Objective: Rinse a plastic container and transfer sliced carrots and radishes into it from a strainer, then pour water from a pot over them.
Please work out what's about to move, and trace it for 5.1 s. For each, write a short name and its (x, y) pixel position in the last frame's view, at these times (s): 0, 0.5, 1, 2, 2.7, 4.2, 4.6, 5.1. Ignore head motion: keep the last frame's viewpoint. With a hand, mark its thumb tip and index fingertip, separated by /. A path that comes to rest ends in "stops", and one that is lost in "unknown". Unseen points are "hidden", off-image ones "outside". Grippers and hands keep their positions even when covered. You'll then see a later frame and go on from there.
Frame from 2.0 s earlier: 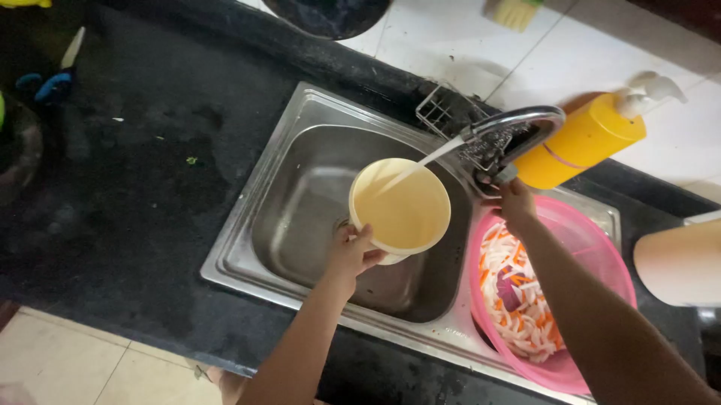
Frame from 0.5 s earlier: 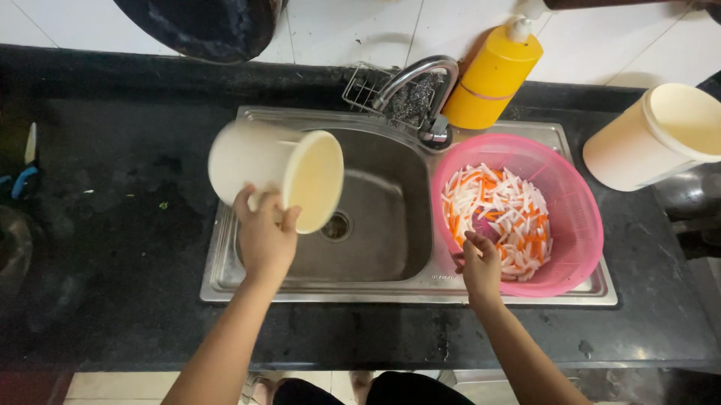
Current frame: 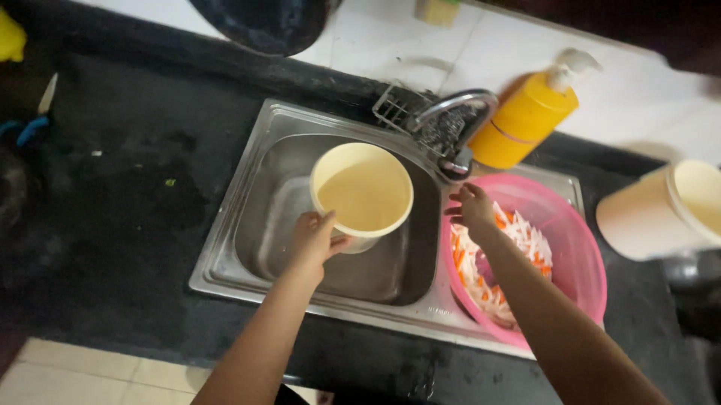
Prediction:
cream plastic container with printed label: (360, 196) (369, 190) (369, 201) (364, 194) (365, 191) (325, 189) (306, 170) (332, 140)
left hand: (333, 207)/(322, 215) (340, 204)/(333, 214) (343, 202)/(331, 208) (293, 228)/(283, 226) (299, 222)/(290, 223) (320, 211)/(301, 227) (330, 226)/(316, 227) (343, 220)/(327, 219)
right hand: (466, 187)/(469, 185) (465, 164)/(464, 163) (409, 186)/(402, 200) (386, 213)/(395, 210) (395, 214)/(406, 207) (456, 162)/(451, 165) (456, 231)/(465, 225) (507, 315)/(512, 302)

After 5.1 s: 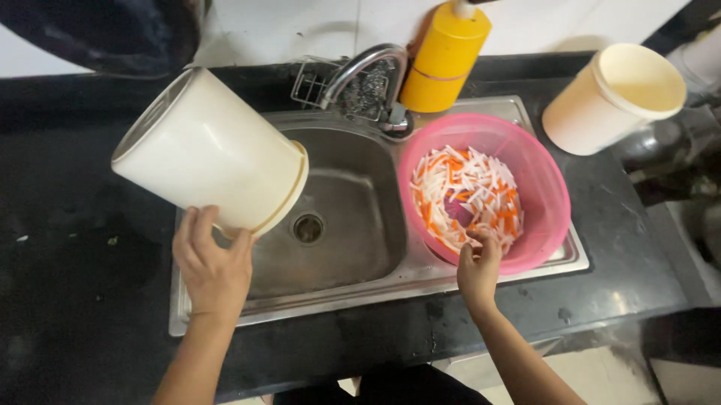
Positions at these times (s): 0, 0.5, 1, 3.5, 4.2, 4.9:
cream plastic container with printed label: (212, 154) (281, 201) (337, 248) (363, 259) (383, 234) (391, 228)
handful of carrot and radish strips: hidden hidden hidden (487, 220) (507, 206) (417, 197)
left hand: (261, 229)/(245, 234) (257, 249)/(248, 247) (317, 310)/(301, 299) (336, 295)/(323, 297) (356, 261)/(349, 261) (367, 253)/(362, 260)
right hand: (468, 246)/(469, 232) (501, 270)/(516, 266) (478, 256)/(484, 245) (465, 266)/(469, 217) (495, 210)/(507, 192) (405, 217)/(419, 187)

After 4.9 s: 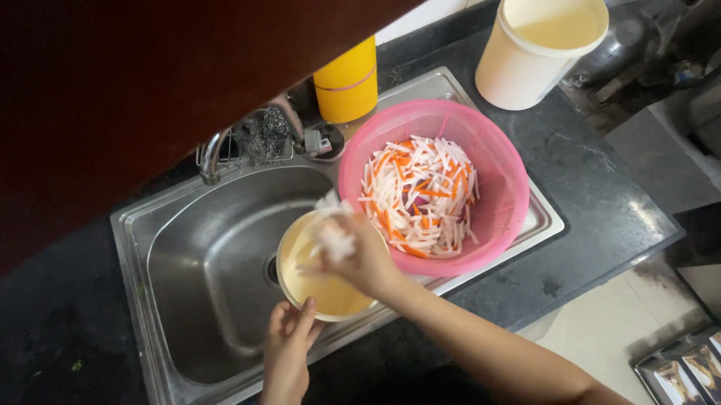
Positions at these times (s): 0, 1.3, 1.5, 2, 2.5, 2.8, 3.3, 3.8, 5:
cream plastic container with printed label: (329, 267) (328, 272) (328, 270) (330, 270) (307, 275) (253, 305) (180, 380) (176, 378) outside
pink plastic strainer: (434, 187) (434, 187) (434, 187) (434, 187) (434, 187) (428, 177) (438, 166) (437, 204) (392, 219)
handful of carrot and radish strips: (333, 234) (329, 282) (330, 279) (327, 282) hidden hidden hidden hidden hidden
handful of carrot and radish strips: hidden (410, 219) (414, 217) (373, 207) (307, 284) hidden hidden hidden hidden
left hand: (308, 304)/(308, 311) (306, 315)/(306, 318) (306, 315)/(306, 314) (310, 313)/(308, 316) (292, 328)/(293, 326) (242, 373)/(240, 364) outside outside (285, 370)/(245, 354)
right hand: (329, 258)/(330, 224) (402, 235)/(407, 214) (415, 221)/(409, 210) (375, 222)/(380, 195) (353, 258)/(350, 254) (456, 230)/(478, 223) (470, 209)/(467, 210) (490, 281)/(485, 281) (491, 262)/(466, 248)

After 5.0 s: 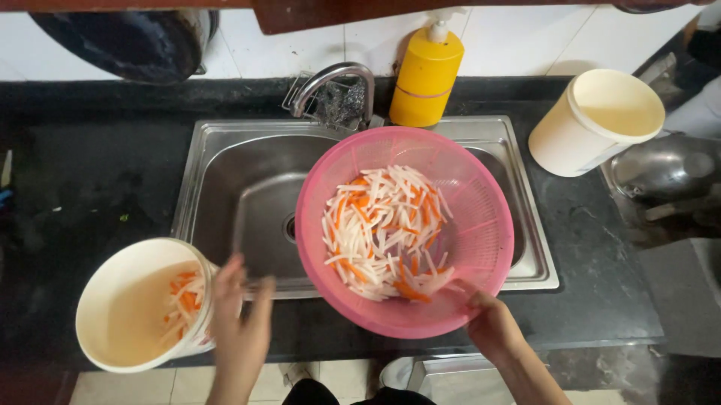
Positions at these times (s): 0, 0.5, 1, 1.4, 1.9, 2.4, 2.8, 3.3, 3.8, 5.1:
cream plastic container with printed label: (149, 305) (149, 305) (149, 305) (149, 305) (149, 305) (149, 305) (149, 305) (132, 307) (190, 289) (199, 281)
pink plastic strainer: (404, 231) (391, 218) (390, 208) (398, 216) (397, 222) (385, 222) stops
handful of carrot and radish strips: hidden hidden hidden hidden (357, 229) (373, 233) (403, 210) (413, 195) (390, 164) (218, 290)
left hand: (272, 288)/(248, 265) (311, 272)/(313, 265) (320, 270)/(320, 252) (334, 283)/(339, 268) (333, 294)/(337, 275) (339, 293)/(339, 272) (320, 300)/(321, 279) (167, 332)/(186, 333) (208, 339)/(210, 327) (210, 332)/(209, 331)
right hand: (472, 303)/(457, 283) (467, 271)/(467, 245) (460, 266)/(465, 239) (424, 229)/(459, 193) (336, 272)/(348, 209) (376, 250)/(375, 222) (396, 225)/(411, 197) (403, 212)/(408, 196) (380, 185)/(383, 177) (369, 290)/(374, 220)

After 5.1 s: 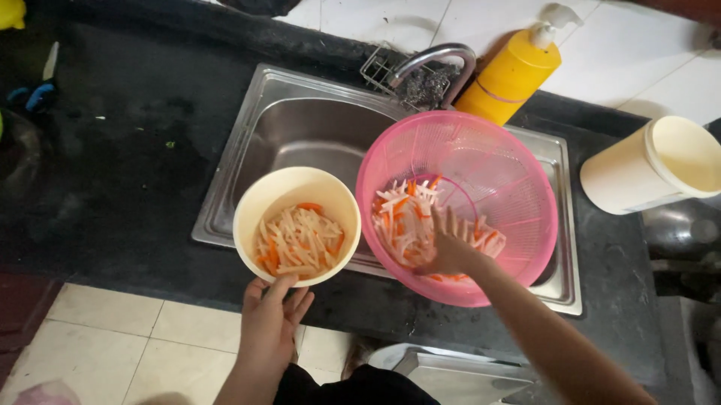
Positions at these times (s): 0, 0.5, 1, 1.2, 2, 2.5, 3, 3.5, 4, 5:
handful of carrot and radish strips: hidden (425, 228) (449, 220) (464, 204) (305, 234) hidden hidden hidden hidden hidden
handful of carrot and radish strips: hidden hidden hidden hidden hidden (412, 208) (404, 211) (410, 214) (426, 166) (301, 231)
right hand: (414, 273)/(435, 206) (418, 263)/(425, 210) (450, 229)/(448, 207) (459, 213)/(464, 193) (320, 228)/(309, 196) (388, 253)/(391, 189) (384, 241)/(385, 197) (403, 229)/(414, 203) (414, 191)/(416, 168) (438, 221)/(448, 180)

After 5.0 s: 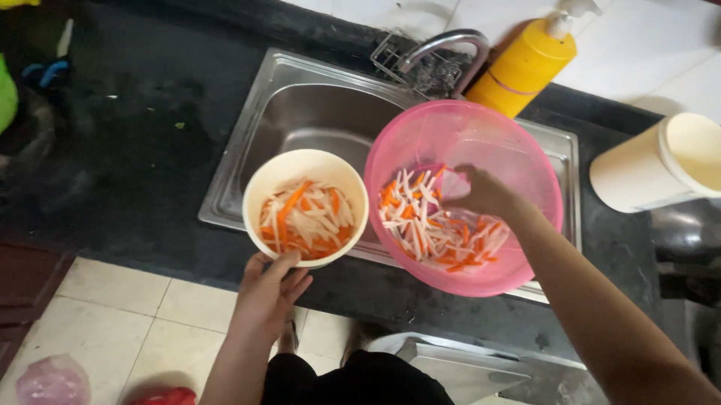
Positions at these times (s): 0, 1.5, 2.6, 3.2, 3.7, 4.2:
cream plastic container with printed label: (305, 208) (206, 227) stops
pink plastic strainer: (463, 197) (463, 197) (485, 203) (484, 200) (475, 194) (473, 195)
handful of carrot and radish strips: hidden (417, 212) (440, 229) (434, 243) (424, 238) (410, 229)
left hand: (290, 256)/(284, 253) (309, 305)/(286, 268) (389, 262)/(385, 245) (386, 260)/(378, 242) (389, 255)/(376, 238) (403, 247)/(387, 229)
right hand: (444, 210)/(456, 169) (409, 264)/(423, 219) (407, 255)/(404, 235) (419, 243)/(429, 215) (400, 248)/(435, 205) (400, 243)/(415, 210)

